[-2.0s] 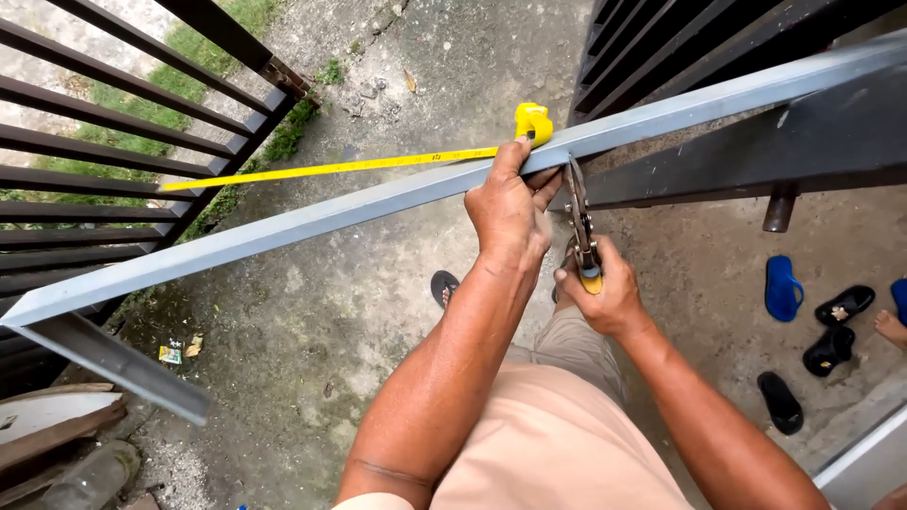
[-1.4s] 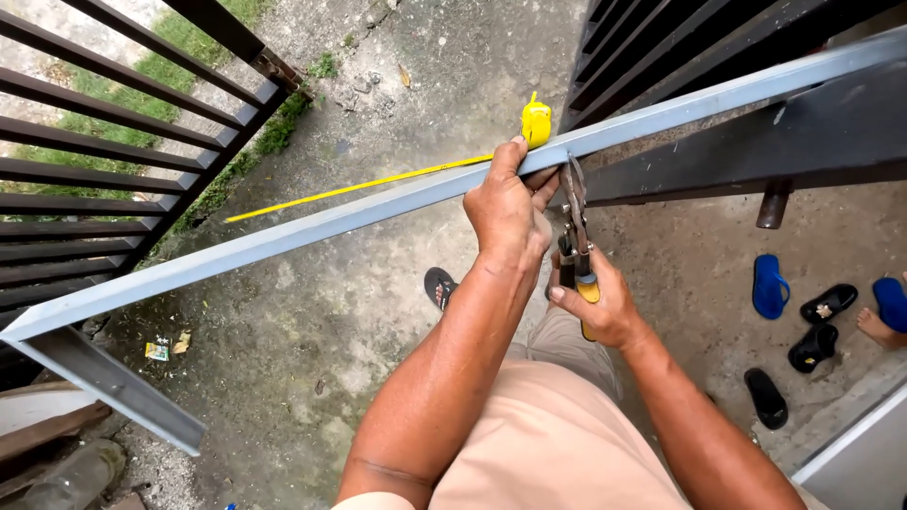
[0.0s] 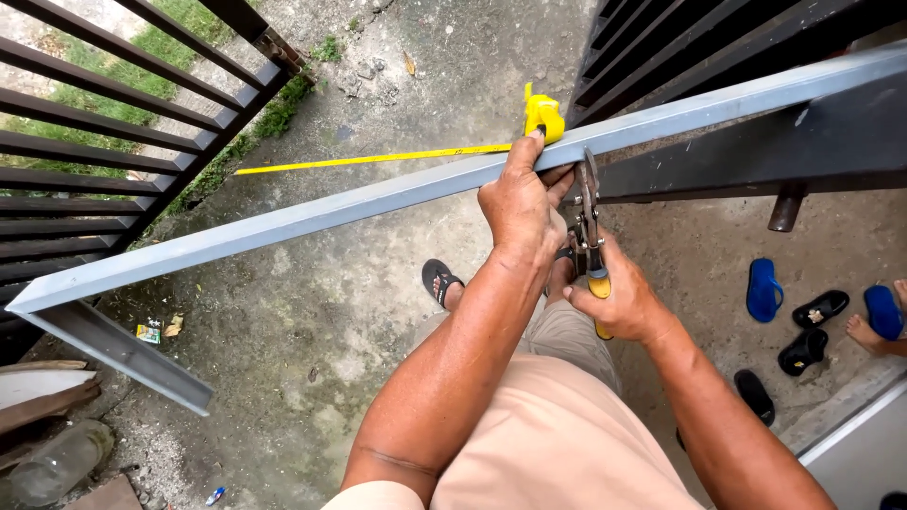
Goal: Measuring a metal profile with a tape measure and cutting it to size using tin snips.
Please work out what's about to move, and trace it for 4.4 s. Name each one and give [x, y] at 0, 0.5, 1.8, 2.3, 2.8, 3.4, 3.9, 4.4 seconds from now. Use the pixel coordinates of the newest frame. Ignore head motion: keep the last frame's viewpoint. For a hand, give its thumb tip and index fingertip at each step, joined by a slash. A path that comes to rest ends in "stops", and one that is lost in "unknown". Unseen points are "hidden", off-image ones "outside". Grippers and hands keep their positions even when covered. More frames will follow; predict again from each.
grey L-shaped metal profile: [456, 177] [456, 174] [460, 187] [457, 183] [460, 191] [422, 147] [391, 103] [350, 132]
yellow tape measure: [543, 118] [528, 125] [525, 137] [541, 120] [522, 136] [508, 108] [524, 64] [529, 85]
yellow-handled tin snips: [591, 231] [597, 233] [596, 228] [596, 231] [597, 239] [694, 320] [813, 359] outside
left hand: [541, 127]/[539, 144] [541, 126]/[539, 142] [537, 135]/[538, 152] [538, 132]/[538, 147] [534, 141]/[535, 155] [524, 119]/[520, 112] [523, 97]/[515, 77] [535, 110]/[520, 80]
right hand: [567, 291]/[579, 232] [574, 295]/[575, 240] [580, 270]/[593, 255] [569, 279]/[585, 251] [577, 299]/[599, 240] [659, 368]/[707, 297] [732, 407]/[774, 354] [659, 8]/outside

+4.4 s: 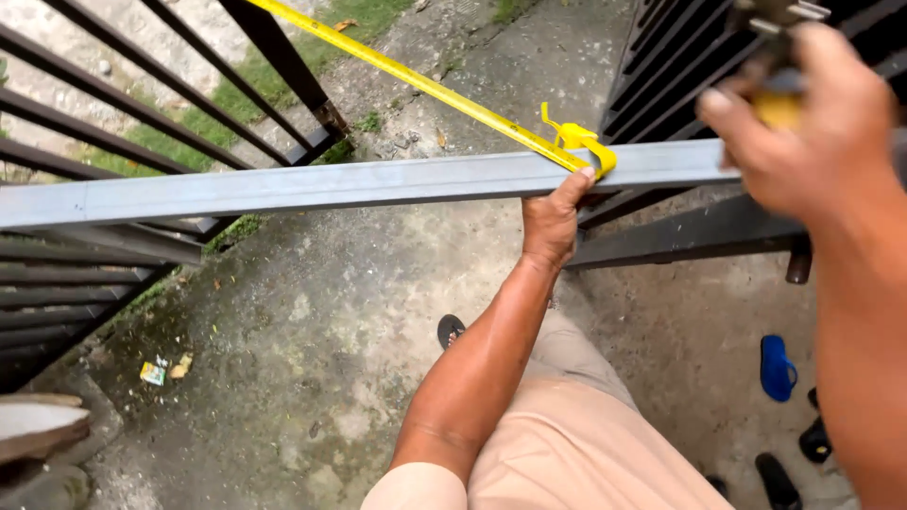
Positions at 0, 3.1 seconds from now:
grey L-shaped metal profile: [432, 178] [450, 191]
yellow tape measure: [587, 150] outside
yellow-handled tin snips: [772, 50] outside
left hand: [592, 169]/[578, 147] [173, 185]/[214, 171]
right hand: [708, 95]/[751, 75] outside

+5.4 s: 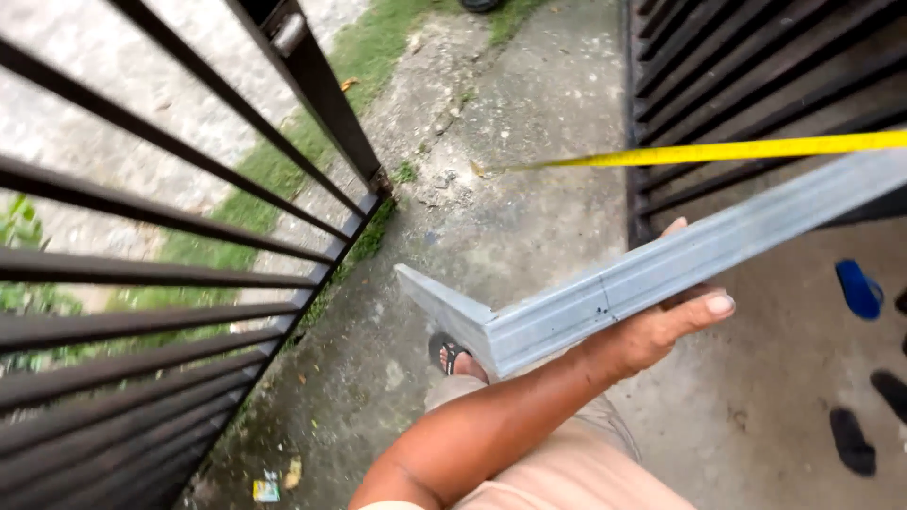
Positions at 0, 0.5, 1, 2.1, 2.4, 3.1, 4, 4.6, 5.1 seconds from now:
grey L-shaped metal profile: [709, 249] [740, 283] [705, 198] [755, 202] [750, 228] [853, 184] [845, 167] [797, 196] [788, 184]
yellow tape measure: hidden hidden [738, 397] [674, 5] outside [906, 83] outside outside outside
yellow-handled tin snips: hidden hidden [672, 447] [509, 375] [457, 382] [647, 213] [602, 299] [551, 37] [604, 196]
left hand: [720, 304]/[678, 224] [567, 352]/[626, 355] [677, 256]/[687, 325] outside outside/[847, 5] outside outside/[893, 92] outside [897, 110]/outside

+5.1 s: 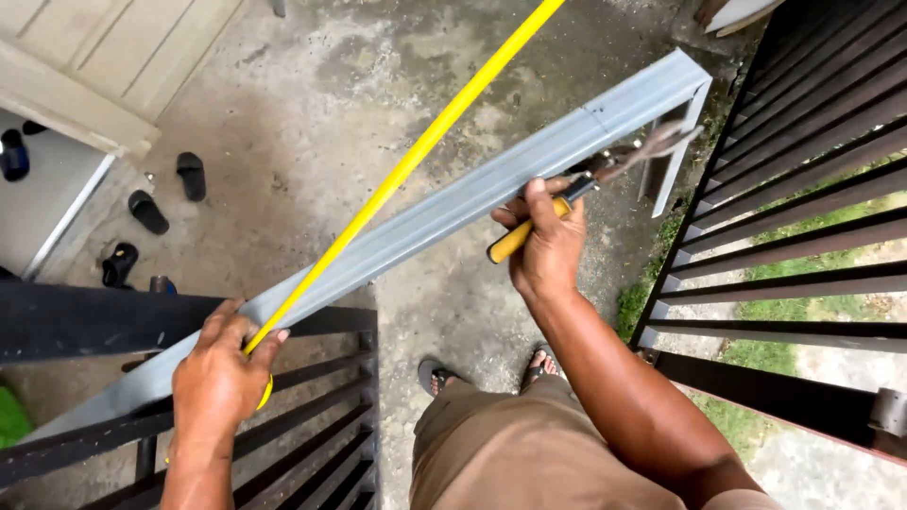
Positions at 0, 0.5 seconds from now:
grey L-shaped metal profile: [404, 235] [499, 172]
yellow tape measure: [261, 382] [399, 291]
yellow-handled tin snips: [595, 177] [798, 32]
left hand: [280, 337]/[256, 339] [420, 225]/[406, 229]
right hand: [536, 183]/[554, 191] [745, 17]/[772, 33]

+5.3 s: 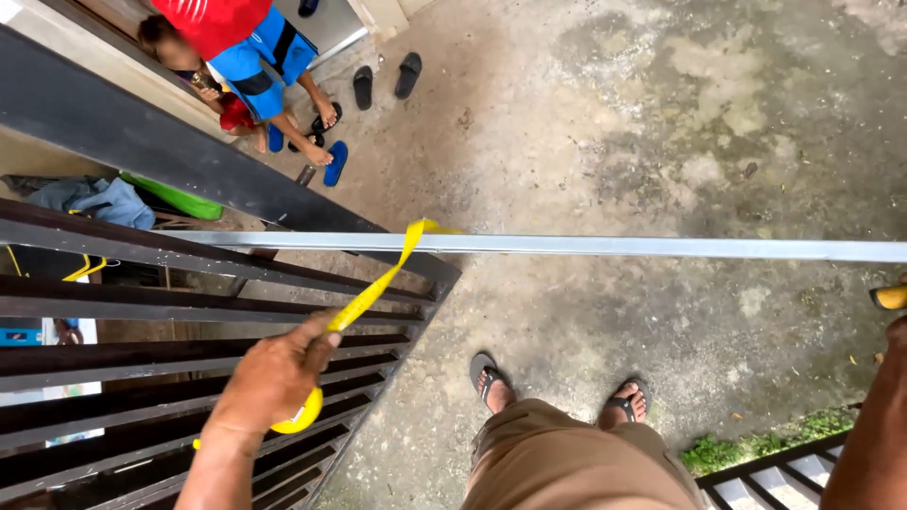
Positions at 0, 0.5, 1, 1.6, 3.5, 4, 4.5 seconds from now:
grey L-shaped metal profile: hidden hidden [550, 243] [577, 235] [669, 250] [705, 260] [692, 255]
yellow tape measure: [296, 408] [228, 387] [275, 374] [196, 326] hidden [434, 243] [451, 256]
yellow-handled tin snips: hidden hidden [906, 294] outside outside outside outside
left hand: [335, 343]/[342, 312] [266, 310]/[274, 299] [337, 312]/[349, 321] [259, 275]/[271, 290] unknown

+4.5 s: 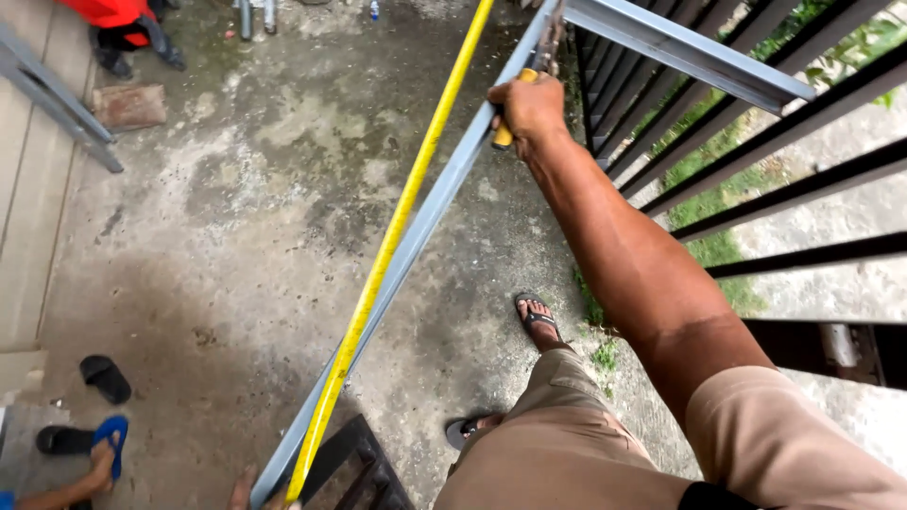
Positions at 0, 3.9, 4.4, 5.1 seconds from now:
grey L-shaped metal profile: [411, 248] [426, 285] [428, 280] [428, 276]
yellow tape measure: [305, 460] hidden hidden [339, 448]
yellow-handled tin snips: [536, 68] [503, 174] stops
right hand: [495, 95]/[508, 87] [471, 180]/[483, 189] [471, 178]/[483, 187] [482, 183]/[478, 187]

